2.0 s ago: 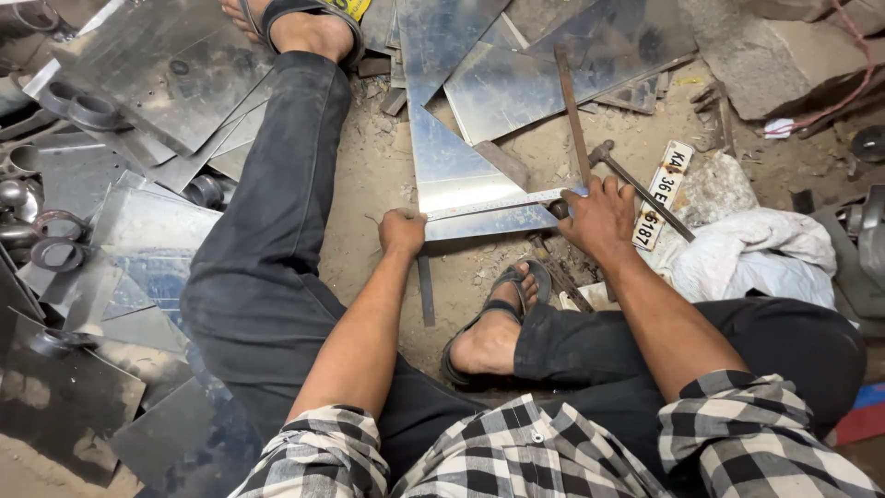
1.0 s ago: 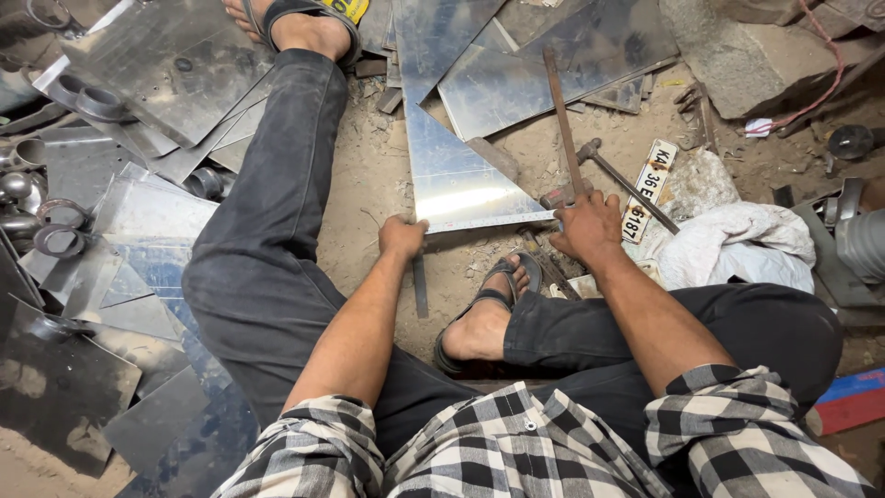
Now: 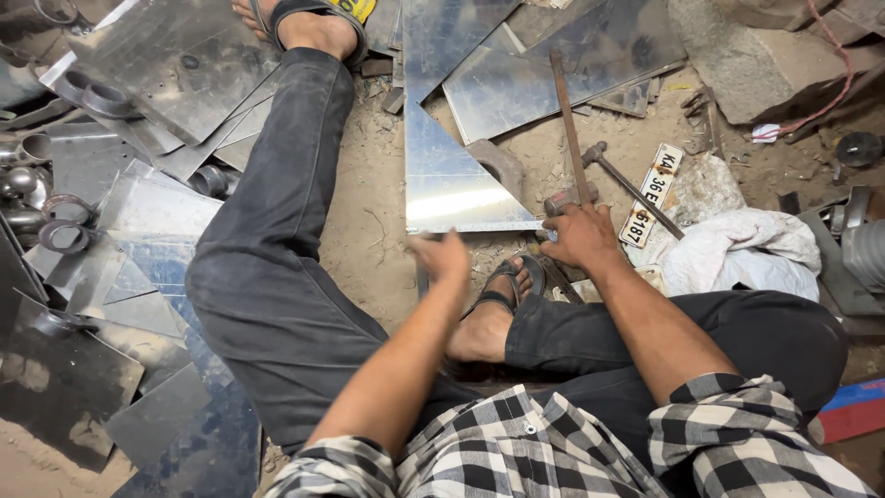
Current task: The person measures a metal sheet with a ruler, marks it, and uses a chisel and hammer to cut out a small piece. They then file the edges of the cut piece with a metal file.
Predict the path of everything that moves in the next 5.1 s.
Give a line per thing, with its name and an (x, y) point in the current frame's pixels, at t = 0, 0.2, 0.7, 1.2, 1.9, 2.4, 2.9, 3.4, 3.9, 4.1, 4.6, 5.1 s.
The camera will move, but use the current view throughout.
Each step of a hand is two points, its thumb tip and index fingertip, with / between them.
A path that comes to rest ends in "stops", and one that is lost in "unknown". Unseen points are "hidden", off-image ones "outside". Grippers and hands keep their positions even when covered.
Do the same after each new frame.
blue tape measure: (550, 228) (546, 232) (549, 240) (553, 241) (559, 260) (552, 262) (553, 259) (554, 261) hidden hidden hidden hidden
yellow-tipped scribing blade: hidden hidden hidden hidden hidden hidden hidden (592, 196) (543, 226) stops
left hand: (453, 226)/(426, 231) (517, 239)/(519, 262) (527, 232)/(542, 240) (533, 229)/(547, 236) (534, 237)/(545, 248) (530, 236)/(539, 242) (531, 233)/(541, 240) (533, 234)/(542, 242) (537, 237)/(547, 244) (530, 236)/(547, 241) stops
right hand: (544, 249)/(546, 226) (541, 252)/(543, 228) (541, 253)/(543, 231) (543, 252)/(545, 228) (585, 245)/(580, 238) (570, 265)/(558, 257) (561, 267)/(556, 257) (580, 199)/(583, 194) (514, 225)/(514, 214) (515, 226)/(518, 219) (514, 224)/(516, 216) (517, 224)/(521, 222)

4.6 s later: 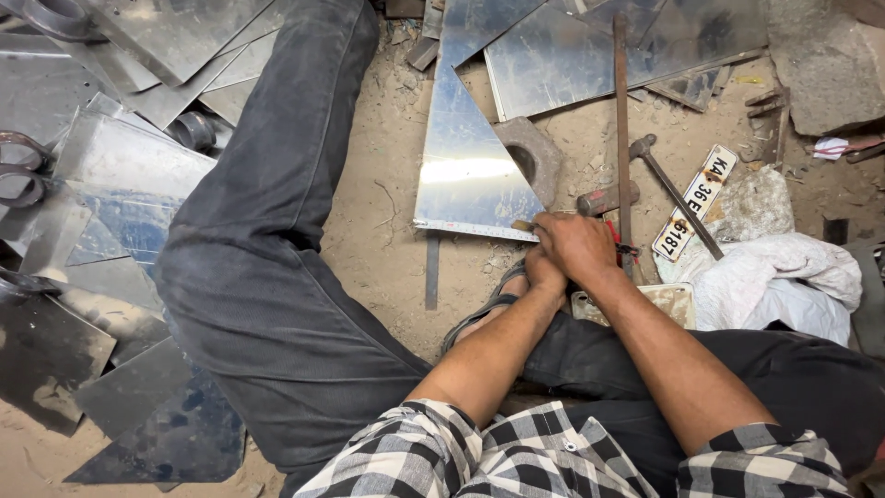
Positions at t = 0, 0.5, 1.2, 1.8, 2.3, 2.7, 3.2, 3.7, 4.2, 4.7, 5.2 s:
blue tape measure: hidden hidden hidden hidden hidden (582, 262) (589, 263) (548, 270) (499, 258) (592, 229) (663, 223)
yellow-tipped scribing blade: (570, 237) (571, 240) (577, 235) (576, 232) (576, 223) (566, 187) (593, 163) (628, 222) (595, 241) (621, 212) (678, 214)
left hand: (553, 235)/(568, 243) (548, 232)/(567, 245) (557, 241)/(569, 244) (557, 237)/(570, 241) (561, 236)/(570, 241) (561, 235)/(567, 249) (569, 233)/(575, 243) (516, 233)/(531, 250) (431, 236)/(441, 234) (588, 208)/(561, 165) outside
right hand: (537, 232)/(539, 223) (539, 232)/(543, 229) (545, 225)/(548, 218) (540, 227)/(543, 222) (549, 218)/(547, 222) (530, 201)/(529, 207) (547, 167)/(551, 157) (600, 223)/(613, 208) (565, 269)/(556, 235) (598, 229)/(596, 213) (658, 215)/(677, 208)

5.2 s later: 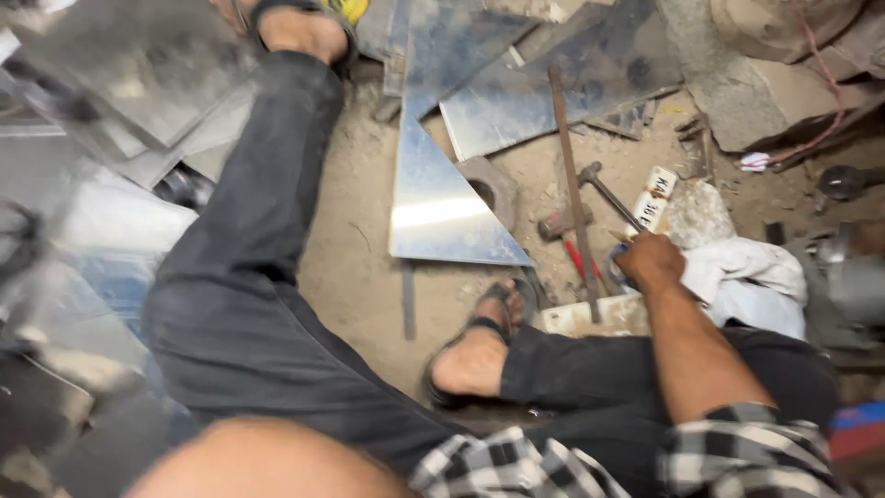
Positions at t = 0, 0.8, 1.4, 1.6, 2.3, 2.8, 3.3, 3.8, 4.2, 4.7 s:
notched shiny metal sheet: (420, 156) (420, 156) (419, 182) (418, 181) (411, 179) (410, 170) stops
blue tape measure: (624, 266) (626, 276) (629, 286) stops
yellow-tipped scribing blade: (640, 255) (630, 257) (608, 287) (600, 290) (561, 305) (529, 317) (529, 317) (529, 317) hidden hidden
short grey steel ruler: (408, 300) (408, 300) (408, 300) (408, 300) (408, 300) (408, 300) (413, 332) (436, 286) (469, 244) (469, 245)
long rusty flat metal bar: (574, 192) (574, 192) (573, 219) (575, 218) (561, 225) (549, 251) (558, 258) (559, 250) (564, 226) (564, 226)
left hand: (753, 168)/(743, 91) (627, 219)/(635, 169) (418, 215)/(396, 218) (415, 212)/(403, 218) (409, 216)/(399, 218) (404, 287)/(404, 282) (418, 314)/(402, 300) (436, 249)/(434, 244) (466, 208)/(467, 203) (460, 239)/(448, 207)
right hand: (619, 258)/(637, 250) (598, 250)/(609, 231) (566, 281)/(585, 237) (571, 269)/(585, 249) (553, 254)/(547, 238) (535, 274)/(541, 268) (545, 281)/(558, 274) (541, 291)/(557, 277) (470, 287)/(479, 281) (475, 284)/(479, 283)

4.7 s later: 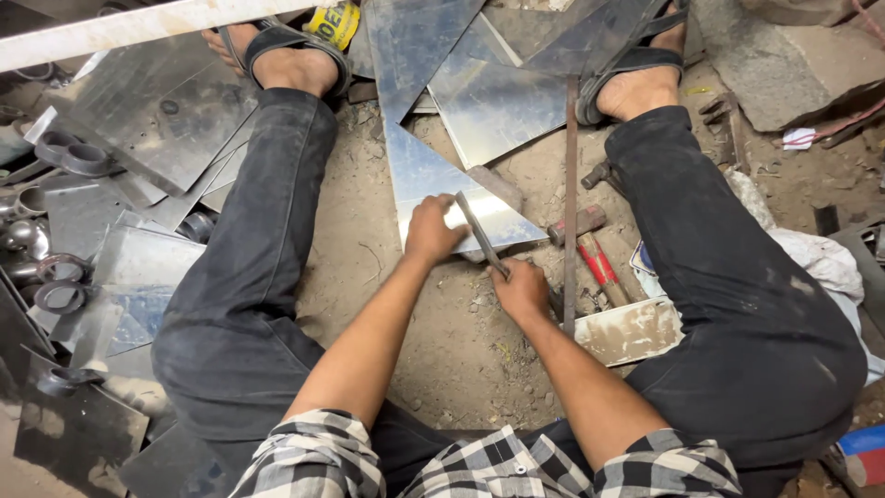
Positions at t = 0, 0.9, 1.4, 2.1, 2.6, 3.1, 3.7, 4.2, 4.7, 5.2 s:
yellow-tipped scribing blade: hidden hidden hidden hidden (544, 285) (555, 243) (527, 261) (514, 260) (504, 257) (495, 242)
left hand: (467, 231)/(452, 199) (494, 271)/(476, 184) (494, 272)/(476, 186) (495, 273)/(478, 185) (494, 276)/(476, 188) (493, 276)/(476, 188) (493, 276)/(475, 188) (494, 276)/(477, 187) (491, 273)/(476, 187) (489, 271)/(474, 187)
right hand: (489, 274)/(495, 272) (484, 272)/(502, 265) (485, 270)/(503, 275) (484, 269)/(506, 273) (577, 230)/(560, 234) (560, 241)/(564, 228) (525, 247)/(533, 232) (512, 250)/(518, 226) (500, 249)/(501, 226) (492, 231)/(492, 211)

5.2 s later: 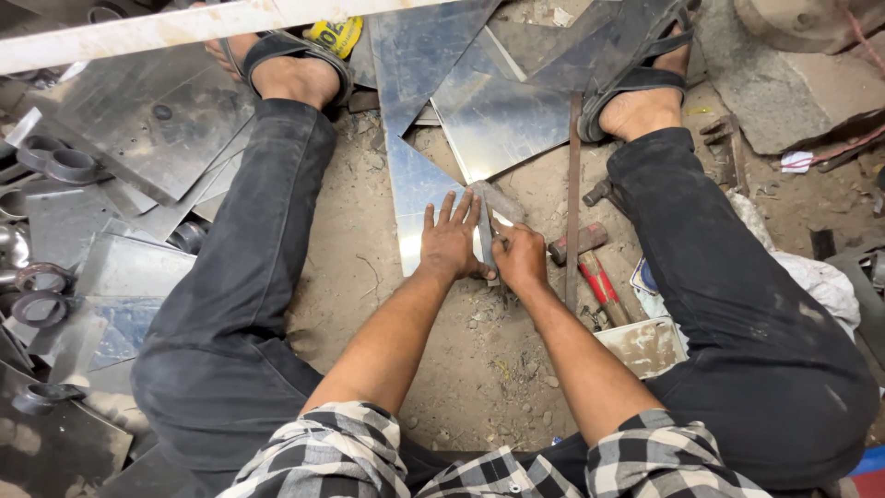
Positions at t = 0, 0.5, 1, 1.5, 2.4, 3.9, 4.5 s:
yellow-tipped scribing blade: (498, 253) (496, 246) (496, 240) (492, 233) (500, 266) (498, 227) (497, 224)
right hand: (494, 241)/(493, 220) (494, 240)/(491, 219) (493, 231)/(491, 214) (492, 222)/(489, 199) (498, 253)/(494, 231) (498, 212)/(494, 192) (496, 209)/(491, 190)

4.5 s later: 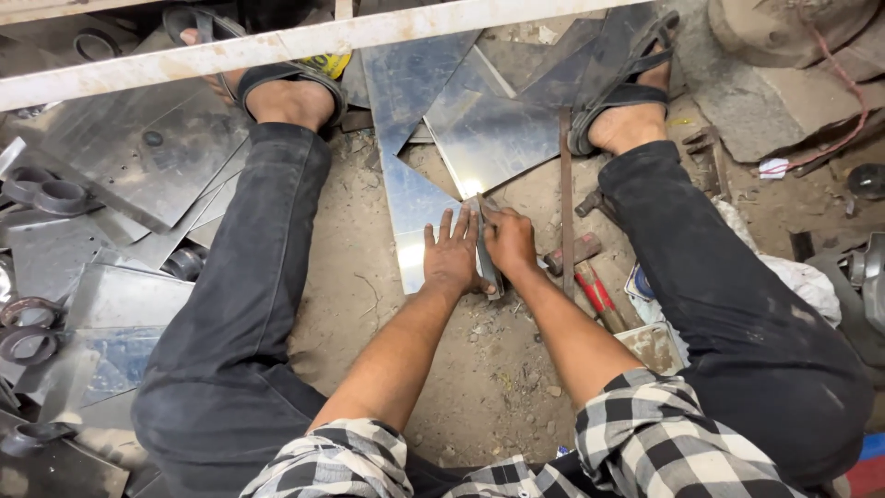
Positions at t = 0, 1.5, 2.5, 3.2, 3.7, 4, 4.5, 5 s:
yellow-tipped scribing blade: (491, 242) (502, 281) (519, 319) (571, 303) (572, 288) (592, 268) hidden hidden
short grey steel ruler: (485, 252) (487, 249) (486, 250) (469, 246) (447, 271) (496, 334) (486, 322) (501, 314)
left hand: (489, 298)/(473, 211) (491, 288)/(477, 209) (492, 293)/(474, 206) (472, 269)/(456, 214) (443, 302)/(431, 295) (499, 341)/(498, 357) (489, 340)/(484, 342) (437, 294)/(431, 289)
right hand: (489, 227)/(484, 208) (503, 268)/(497, 248) (522, 311)/(511, 289) (572, 283)/(577, 252) (575, 273)/(582, 239) (598, 252)/(611, 217) (495, 306)/(498, 285) (493, 316)/(497, 306)

